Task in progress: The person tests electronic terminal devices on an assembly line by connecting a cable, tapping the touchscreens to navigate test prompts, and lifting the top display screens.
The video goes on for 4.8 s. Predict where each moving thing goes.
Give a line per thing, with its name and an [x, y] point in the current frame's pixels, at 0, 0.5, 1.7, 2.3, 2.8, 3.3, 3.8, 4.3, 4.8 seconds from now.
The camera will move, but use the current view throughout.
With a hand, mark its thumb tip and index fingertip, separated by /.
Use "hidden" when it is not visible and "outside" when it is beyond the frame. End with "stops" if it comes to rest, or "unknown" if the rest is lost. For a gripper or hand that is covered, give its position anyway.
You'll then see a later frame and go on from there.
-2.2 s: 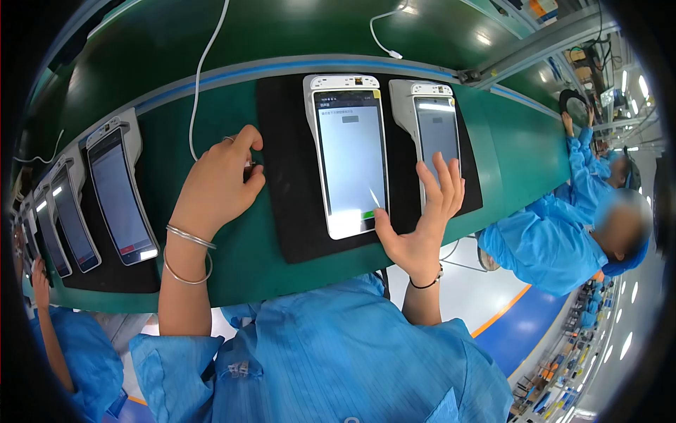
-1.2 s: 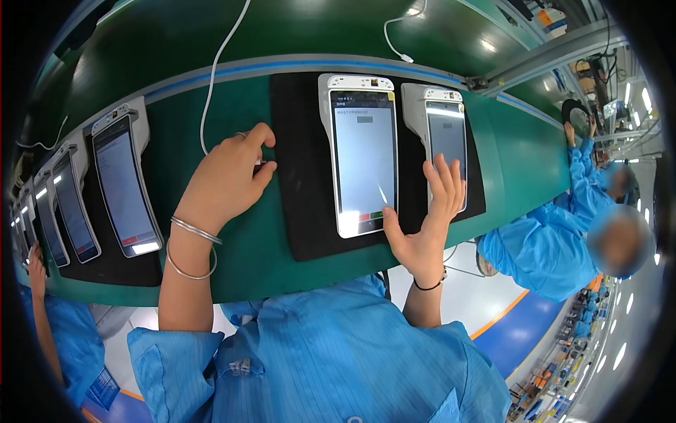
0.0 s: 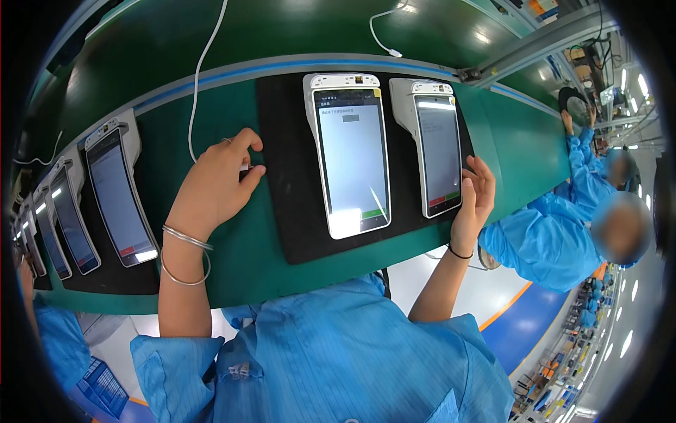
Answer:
white cable with yellow plug: [196, 79] [198, 76] [223, 15] [270, 11] [241, 65] [231, 61] [215, 62] [213, 62] [211, 67]
left hand: [257, 170]/[252, 154] [259, 170]/[253, 153] [251, 159]/[259, 135] [295, 183]/[315, 165] [289, 182]/[316, 159] [290, 170]/[307, 120] [283, 173]/[285, 141] stops
right hand: [467, 178]/[476, 158] [468, 179]/[477, 157] [460, 180]/[468, 162] [459, 181]/[467, 164] [464, 179]/[470, 159] [462, 182]/[471, 159] [459, 194]/[469, 160] stops

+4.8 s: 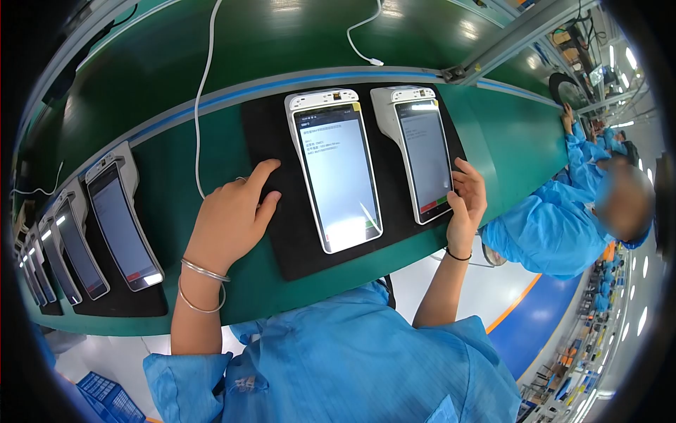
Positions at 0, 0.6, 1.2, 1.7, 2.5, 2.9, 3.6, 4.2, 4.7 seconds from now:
white cable with yellow plug: [198, 99] [198, 103] [198, 104] [198, 104] [197, 111] [199, 111] [254, 115] [247, 116] [248, 26]
left hand: [274, 197]/[272, 167] [272, 195]/[273, 164] [272, 194]/[273, 163] [273, 196]/[272, 166] [272, 195]/[273, 165] [273, 194]/[273, 165] [303, 220]/[326, 197] [306, 216]/[318, 179] [284, 209]/[289, 161]
right hand: [451, 195]/[458, 164] [375, 242]/[363, 229] [375, 253]/[364, 235] [388, 249]/[379, 234] [386, 247]/[377, 231] [379, 239]/[377, 215] [379, 252]/[371, 229] [389, 252]/[373, 234] [370, 262]/[366, 241]

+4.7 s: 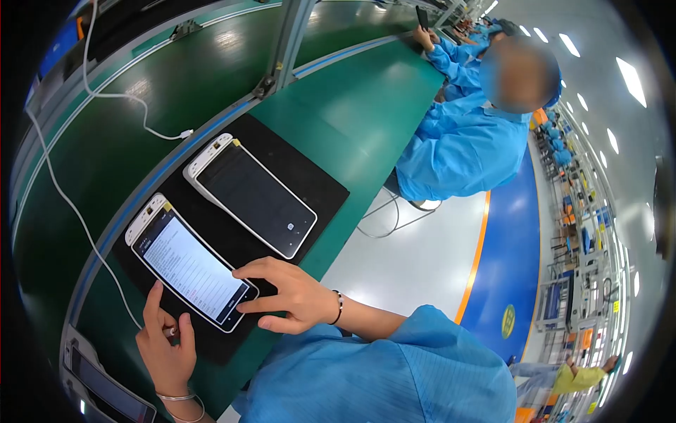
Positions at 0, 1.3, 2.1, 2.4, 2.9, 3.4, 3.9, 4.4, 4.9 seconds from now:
white cable with yellow plug: [68, 203] [109, 281] [103, 288] [101, 287] [104, 288] [111, 281] [102, 286] [94, 285] [92, 277]
left hand: [180, 317]/[155, 282] [179, 317]/[171, 297] [175, 320]/[160, 295] [176, 321]/[158, 296] [178, 321]/[164, 296] [190, 328]/[185, 303] [178, 320]/[155, 282] [160, 322]/[143, 282] [154, 313]/[145, 289]
right hand: [262, 322]/[249, 306] [254, 311]/[242, 297] [247, 308]/[238, 299] [246, 300]/[234, 290] [247, 305]/[236, 296] [248, 308]/[237, 295] [245, 308]/[234, 287] [229, 304]/[209, 274] [214, 293]/[198, 252]

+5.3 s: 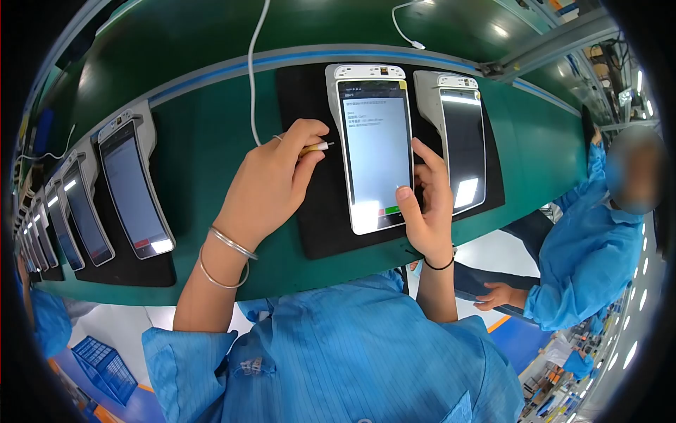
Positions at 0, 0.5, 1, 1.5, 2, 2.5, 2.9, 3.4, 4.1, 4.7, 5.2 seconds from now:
white cable with yellow plug: [251, 73] [272, 75] [267, 75] [267, 76] [265, 73] [260, 70] [252, 72] [250, 72] [230, 67] [208, 58] [198, 28]
left hand: [315, 157]/[318, 135] [322, 163]/[326, 145] [321, 162]/[331, 143] [322, 162]/[333, 140] [317, 161]/[334, 137] [313, 157]/[333, 134] [309, 154]/[332, 130] [308, 153]/[335, 128] [296, 150]/[318, 115] [263, 156]/[267, 130] [246, 141]/[247, 111]
right hand: [396, 187]/[411, 147] [404, 196]/[417, 143] [406, 207]/[413, 144] [405, 209]/[409, 149] [406, 209]/[411, 148] [402, 188]/[414, 141] [405, 202]/[414, 145] [406, 207]/[412, 146] [406, 205]/[413, 144] [398, 172]/[399, 126] [281, 192]/[268, 173]

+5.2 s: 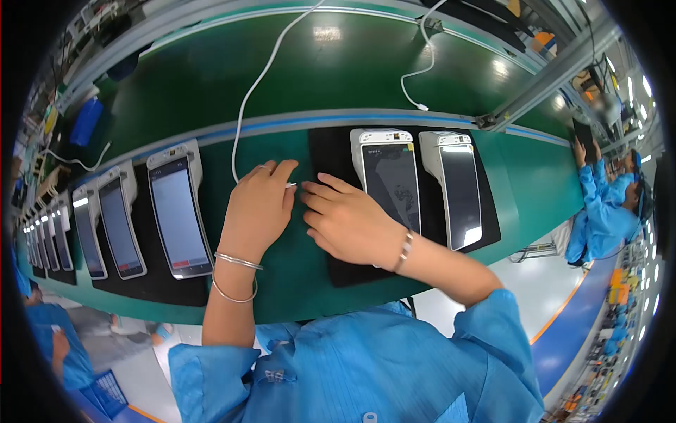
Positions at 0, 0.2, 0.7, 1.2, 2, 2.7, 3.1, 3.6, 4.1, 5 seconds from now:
white cable with yellow plug: [254, 87] [256, 65] [265, 59] [269, 49] [165, 160] [76, 258] [310, 114] [385, 91] [376, 86] [397, 117]
white touchscreen terminal: [389, 188] [389, 188] [513, 185] [559, 185] [589, 378] [589, 378] [589, 378] [589, 378] hidden hidden
white touchscreen terminal: [457, 190] [457, 190] [543, 191] [572, 185] hidden hidden hidden hidden hidden hidden
black mat: [410, 203] [410, 203] [513, 196] [553, 187] hidden hidden hidden hidden hidden hidden
black mat: [147, 233] [147, 233] [147, 233] [147, 233] [147, 233] [149, 243] [370, 215] [425, 213] stops
white touchscreen terminal: [179, 210] [179, 210] [179, 210] [179, 210] [179, 210] [208, 204] [462, 198] [490, 208] [491, 210] [486, 206]
white touchscreen terminal: [120, 223] [120, 223] [120, 223] [120, 223] [120, 223] [139, 221] [374, 200] [435, 195] stops
white touchscreen terminal: [89, 231] [89, 231] [89, 231] [89, 231] [89, 231] [99, 235] [281, 211] [373, 208] stops
left hand: [289, 188]/[291, 163] [283, 184]/[286, 161] [287, 186]/[292, 165] [293, 187]/[303, 168] outside unknown
right hand: [316, 230]/[306, 214] [324, 218]/[319, 208] [472, 193]/[465, 178] [541, 196]/[537, 177] [222, 223]/[218, 204] [203, 220]/[214, 212] [466, 208]/[457, 204] [495, 212]/[501, 194] stops

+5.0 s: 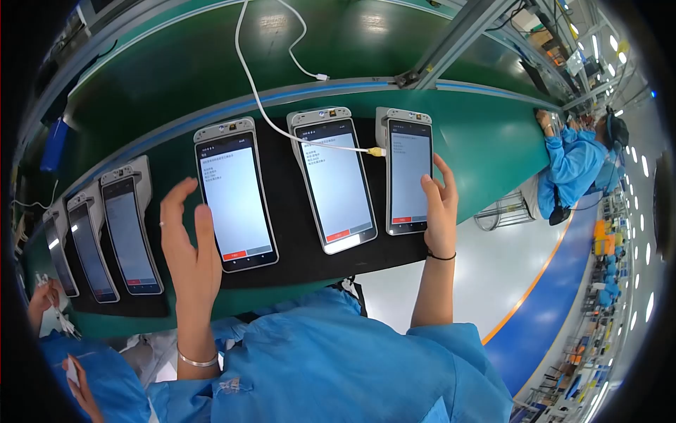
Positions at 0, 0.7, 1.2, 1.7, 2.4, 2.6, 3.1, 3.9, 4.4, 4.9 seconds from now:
white cable with yellow plug: [257, 97] [257, 97] [261, 94] [255, 91] [257, 120] stops
white touchscreen terminal: [408, 171] [408, 141] [414, 145] [412, 145] [408, 129] [412, 144] stops
left hand: [202, 209]/[193, 185] [258, 259]/[218, 211] [381, 146]/[381, 138] [379, 138]/[377, 139] [416, 205]/[440, 176] [413, 326]/[458, 318] outside outside outside outside
right hand: [423, 178]/[431, 158] [429, 147]/[426, 123] [435, 177]/[434, 139] [435, 188]/[432, 140] [436, 171]/[436, 139] [438, 168]/[437, 140] stops

